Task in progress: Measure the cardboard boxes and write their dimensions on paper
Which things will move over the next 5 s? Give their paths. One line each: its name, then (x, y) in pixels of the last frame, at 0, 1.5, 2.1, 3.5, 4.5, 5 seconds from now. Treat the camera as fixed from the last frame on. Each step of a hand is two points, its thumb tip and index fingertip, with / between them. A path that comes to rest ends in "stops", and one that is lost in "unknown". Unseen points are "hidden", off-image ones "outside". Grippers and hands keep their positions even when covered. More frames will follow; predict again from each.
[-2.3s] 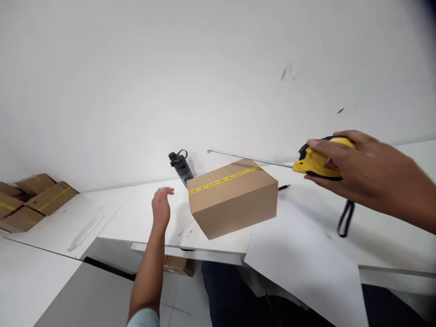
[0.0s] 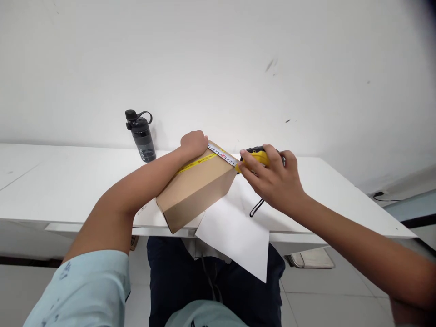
brown cardboard box with yellow tape: (198, 189) hidden (146, 190) (138, 176) (157, 197) (144, 189)
yellow and black tape measure: (255, 160) (286, 199) (260, 212) (260, 224) (225, 245) (225, 235)
right hand: (253, 172)/(239, 167) (278, 196)/(290, 185) (249, 214)/(258, 196) (249, 224)/(254, 207) (212, 250)/(235, 234) (211, 242)/(232, 222)

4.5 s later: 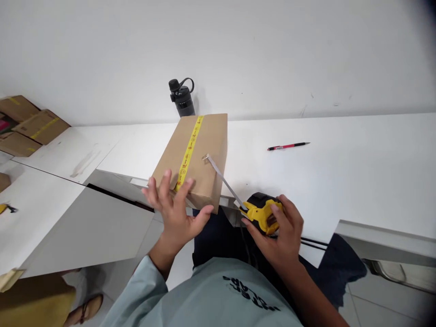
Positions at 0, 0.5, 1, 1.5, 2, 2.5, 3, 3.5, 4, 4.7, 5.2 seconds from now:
brown cardboard box with yellow tape: (193, 160) (181, 152) (214, 154) (229, 155) (232, 152) (232, 149) (233, 149) (230, 146) (225, 145) (205, 127) (205, 127)
yellow and black tape measure: (262, 213) (261, 204) (282, 157) (271, 162) (287, 166) (311, 173) (309, 170) (315, 142) (409, 125) (384, 149) (397, 147)
red and black pen: (288, 146) (288, 146) (288, 146) (288, 146) (288, 146) (288, 146) (288, 146) (288, 146) (288, 146) (288, 146) (298, 116)
left hand: (210, 205)/(188, 180) (164, 163)/(152, 154) (181, 158)/(188, 165) (202, 167)/(191, 156) (196, 163)/(193, 157) (196, 161)/(191, 158) (196, 160)/(191, 159) (192, 159)/(181, 154) (273, 205)/(285, 195) (272, 151)/(270, 142) (277, 141)/(275, 138)
right hand: (247, 216)/(275, 204) (247, 208)/(273, 192) (281, 168)/(268, 167) (276, 170)/(249, 183) (281, 175)/(269, 180) (296, 185)/(282, 192) (294, 188)/(272, 189) (297, 172)/(288, 156) (375, 133)/(402, 117) (366, 151)/(367, 145) (290, 128)/(293, 128)

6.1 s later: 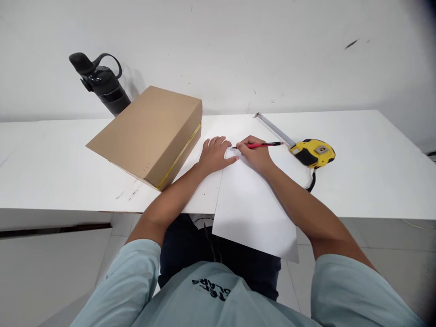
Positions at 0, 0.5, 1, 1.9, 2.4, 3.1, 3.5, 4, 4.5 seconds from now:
right hand: (236, 145)/(241, 148) (234, 148)/(238, 151) (234, 148)/(238, 151) (236, 148)/(240, 151) (237, 148)/(240, 152) (239, 147)/(242, 151) (240, 148)/(243, 152) (243, 140)/(244, 146) (260, 139)/(260, 132)

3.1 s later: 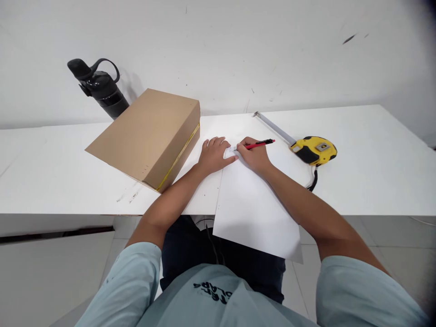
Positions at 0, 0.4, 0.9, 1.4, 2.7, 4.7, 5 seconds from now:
brown cardboard box with yellow tape: (146, 138) (146, 138) (146, 138) (146, 138) (146, 138) (166, 174) (156, 212)
red and black pen: (256, 144) (255, 144) (259, 143) (252, 138) (247, 139) stops
left hand: (235, 157)/(229, 148) (235, 157)/(229, 148) (234, 157)/(229, 147) (234, 157)/(227, 147) (230, 155)/(224, 147) (177, 131)/(168, 129) (28, 83)/(72, 84)
right hand: (239, 147)/(241, 151) (239, 147)/(242, 151) (242, 140)/(244, 145) (260, 138)/(259, 131) (276, 132)/(279, 138) unknown

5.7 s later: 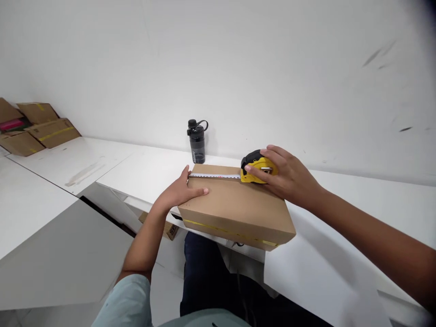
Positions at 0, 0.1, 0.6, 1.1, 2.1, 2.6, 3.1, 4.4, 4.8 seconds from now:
brown cardboard box with yellow tape: (235, 205) (235, 204) (242, 211) (242, 205) (242, 207) (234, 195) (230, 193) (231, 185) (230, 185)
yellow and black tape measure: (259, 168) (259, 170) (282, 181) (344, 202) (347, 207) outside outside (356, 245) (328, 215)
left hand: (210, 190)/(191, 166) (210, 189)/(200, 170) (216, 188)/(212, 178) (215, 186)/(209, 174) (213, 186)/(208, 172) (209, 183)/(191, 161) (232, 211)/(245, 178) (250, 149)/(248, 151) (249, 148)/(248, 152)
right hand: (261, 171)/(245, 169) (264, 172)/(246, 172) (289, 182)/(267, 179) (347, 211)/(335, 204) (346, 211)/(343, 216) (415, 196)/outside (415, 209)/(431, 196) (339, 253)/(310, 263) (315, 222)/(294, 226)

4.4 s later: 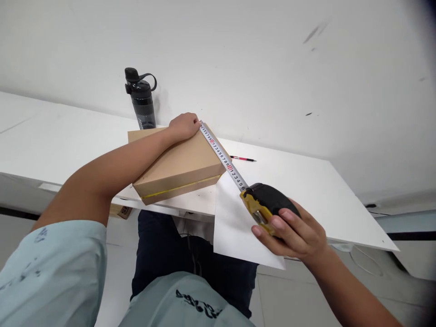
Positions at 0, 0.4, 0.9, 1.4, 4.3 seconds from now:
brown cardboard box with yellow tape: (181, 163) (180, 164) (181, 164) (181, 164) (184, 174)
yellow and black tape measure: (270, 208) (256, 187) (246, 169) (246, 168) (278, 181)
left hand: (200, 124)/(199, 127) (200, 123)/(199, 128) (200, 123)/(199, 129) (199, 123)/(198, 129) (149, 241)/(113, 192)
right hand: (258, 215)/(240, 230) (246, 193)/(232, 200) (238, 173)/(223, 177) (237, 173)/(231, 175) (294, 168)/(258, 163)

